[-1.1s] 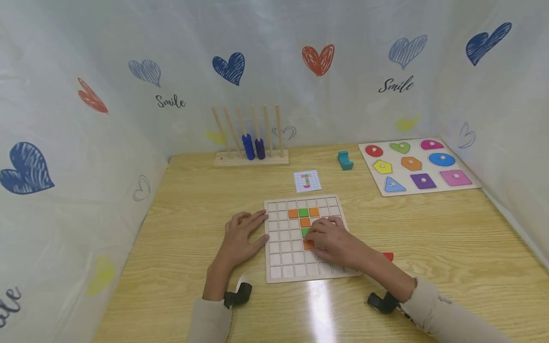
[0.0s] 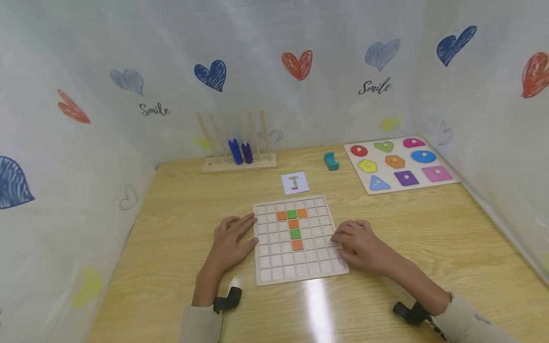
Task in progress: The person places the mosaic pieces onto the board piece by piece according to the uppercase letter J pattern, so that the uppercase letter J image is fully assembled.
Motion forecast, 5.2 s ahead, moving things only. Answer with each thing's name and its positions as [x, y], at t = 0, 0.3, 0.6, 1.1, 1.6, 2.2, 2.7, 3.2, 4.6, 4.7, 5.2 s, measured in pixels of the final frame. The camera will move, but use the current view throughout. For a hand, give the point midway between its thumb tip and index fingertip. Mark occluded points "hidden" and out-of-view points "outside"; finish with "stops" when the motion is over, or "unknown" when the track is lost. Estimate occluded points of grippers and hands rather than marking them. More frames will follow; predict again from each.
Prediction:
red quarter-circle mosaic piece: [373, 253] [373, 253] [373, 253] [373, 253] [374, 252] [373, 253] [369, 253] [366, 249] [364, 243] stops
right hand: [333, 249] [341, 250] [349, 252] [358, 255] [368, 257] [372, 258] [367, 256] [366, 253] [359, 248] stops

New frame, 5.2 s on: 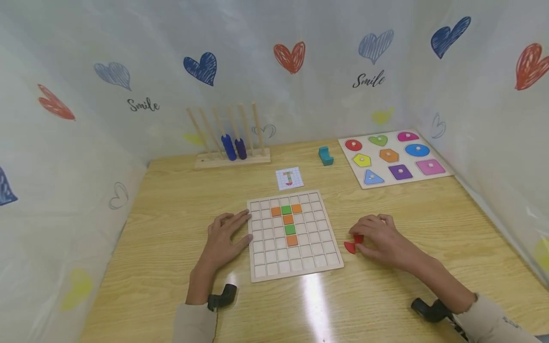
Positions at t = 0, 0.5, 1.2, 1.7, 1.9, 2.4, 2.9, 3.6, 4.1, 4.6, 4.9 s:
red quarter-circle mosaic piece: [358, 239] [345, 239] [326, 243] [315, 246] [310, 248] [302, 251] [294, 252] stops
right hand: [353, 243] [339, 244] [321, 249] [309, 252] [304, 253] [296, 256] [288, 257] [290, 256] [290, 256] [308, 252] [321, 252]

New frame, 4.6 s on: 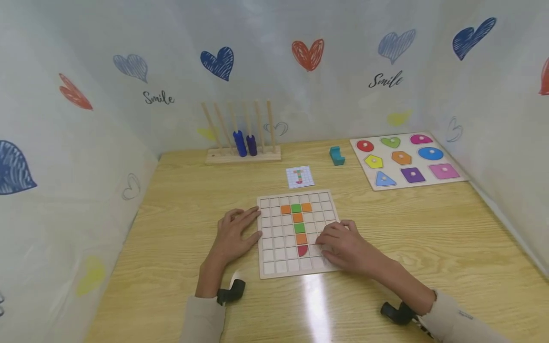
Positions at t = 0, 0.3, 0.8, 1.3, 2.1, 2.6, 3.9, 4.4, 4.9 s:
red quarter-circle mosaic piece: [360, 248] [360, 248] [360, 248] [360, 248] [359, 245] [350, 245] [319, 248] [307, 252] [300, 252]
right hand: [318, 252] [331, 252] [349, 249] [358, 252] [356, 251] [348, 250] [316, 254] [304, 257] [297, 257]

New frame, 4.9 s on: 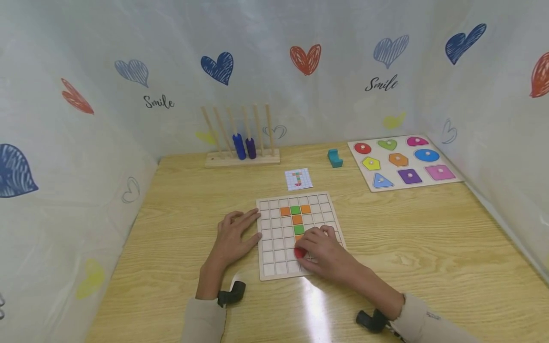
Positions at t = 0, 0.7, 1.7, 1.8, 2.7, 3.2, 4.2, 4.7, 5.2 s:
right hand: [297, 257] [291, 258] [286, 258] stops

